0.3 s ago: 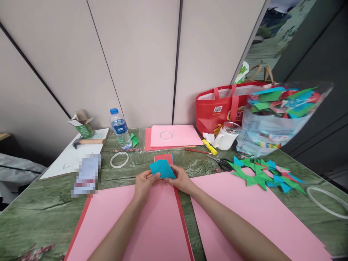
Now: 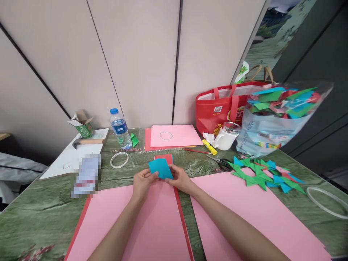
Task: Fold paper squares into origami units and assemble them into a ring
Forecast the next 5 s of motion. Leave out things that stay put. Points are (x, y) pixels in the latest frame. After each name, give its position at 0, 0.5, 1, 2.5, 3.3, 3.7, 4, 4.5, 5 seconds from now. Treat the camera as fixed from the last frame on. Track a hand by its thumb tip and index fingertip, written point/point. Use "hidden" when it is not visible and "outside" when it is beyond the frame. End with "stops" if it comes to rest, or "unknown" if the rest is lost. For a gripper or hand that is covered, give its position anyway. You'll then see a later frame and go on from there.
blue origami paper: (161, 169) (166, 169) (164, 172) (165, 164) (165, 164) (165, 163) (165, 163) (163, 167) (163, 166)
left hand: (160, 172)/(159, 169) (161, 172)/(155, 162) (160, 171)/(156, 168) (165, 176)/(163, 166) stops
right hand: (166, 180)/(163, 169) (170, 169)/(176, 166) (168, 171)/(166, 171) (167, 173)/(170, 172) (167, 173)/(168, 172) (167, 172)/(166, 171) (167, 173)/(166, 171) (165, 175)/(165, 173) (165, 176)/(165, 174)

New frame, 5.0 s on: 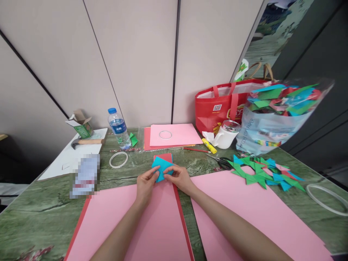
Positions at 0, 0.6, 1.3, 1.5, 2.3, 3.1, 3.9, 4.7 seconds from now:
blue origami paper: (162, 167) (162, 167) (163, 165) (162, 166) (162, 166) (164, 168) (166, 170) (168, 170)
left hand: (160, 173)/(160, 167) (160, 173)/(160, 168) (164, 176)/(160, 165) (164, 175)/(159, 164) (162, 175)/(160, 165) (160, 171)/(158, 163) (161, 172)/(161, 178) (162, 172)/(163, 180)
right hand: (165, 176)/(164, 174) (165, 175)/(164, 174) (166, 177)/(165, 170) (167, 176)/(167, 167) (168, 174)/(169, 159) (166, 176)/(166, 162) (166, 177)/(167, 160) (167, 175)/(168, 164)

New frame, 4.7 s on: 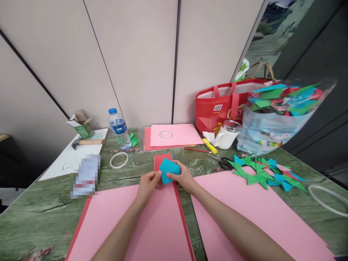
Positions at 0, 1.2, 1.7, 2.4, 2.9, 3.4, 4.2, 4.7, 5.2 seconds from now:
blue origami paper: (169, 170) (163, 167) (159, 168) (161, 166) (165, 167) stops
left hand: (163, 172)/(164, 180) (158, 170)/(150, 161) (156, 170)/(156, 166) (161, 174)/(159, 164) (166, 177)/(164, 166) (163, 173)/(164, 166) (168, 177)/(165, 166) (168, 178)/(164, 167) (165, 174)/(164, 167)
right hand: (167, 175)/(169, 164) (168, 172)/(168, 169) (167, 178)/(161, 174) (166, 175)/(165, 175) (168, 173)/(174, 169) (167, 172)/(173, 171) stops

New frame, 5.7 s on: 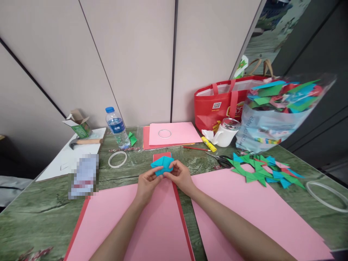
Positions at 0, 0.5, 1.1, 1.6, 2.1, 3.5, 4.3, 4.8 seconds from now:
left hand: (165, 175)/(164, 167) (163, 176)/(162, 168) (161, 178)/(164, 174) (157, 168)/(158, 161) (156, 169)/(156, 163) (158, 171)/(157, 162) (164, 174)/(161, 163) (161, 171)/(161, 163)
right hand: (165, 174)/(171, 168) (166, 173)/(171, 159) (171, 165)/(173, 158) (170, 167)/(168, 166) (168, 175)/(162, 169) (164, 175)/(166, 175) (166, 171)/(169, 171) (165, 173)/(169, 169)

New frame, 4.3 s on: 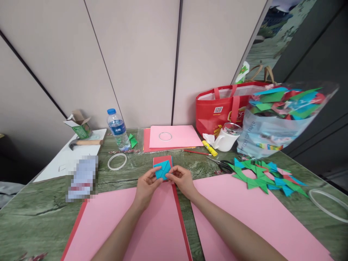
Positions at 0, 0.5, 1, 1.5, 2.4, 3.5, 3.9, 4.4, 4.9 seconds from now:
left hand: (165, 179)/(162, 167) (161, 176)/(161, 168) (160, 175)/(156, 169) (162, 177)/(160, 179) (161, 174)/(157, 173) (163, 179)/(162, 175) (164, 180)/(164, 176) (162, 178)/(161, 175) (160, 176)/(160, 170)

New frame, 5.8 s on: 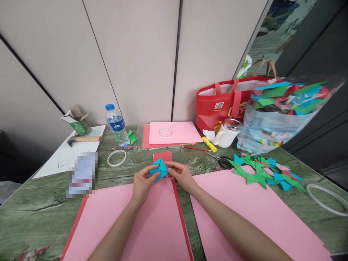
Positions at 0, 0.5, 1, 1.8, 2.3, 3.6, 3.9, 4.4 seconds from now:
blue origami paper: (160, 169) (160, 169) (164, 176) (163, 177) (163, 177) (157, 174) (156, 173) (162, 169)
right hand: (168, 169)/(164, 164) (167, 169)/(165, 164) (168, 169)/(167, 166) (168, 170)/(166, 165) (167, 171)/(168, 168) (164, 173)/(166, 177) (164, 172)/(165, 174) (170, 169)/(167, 169)

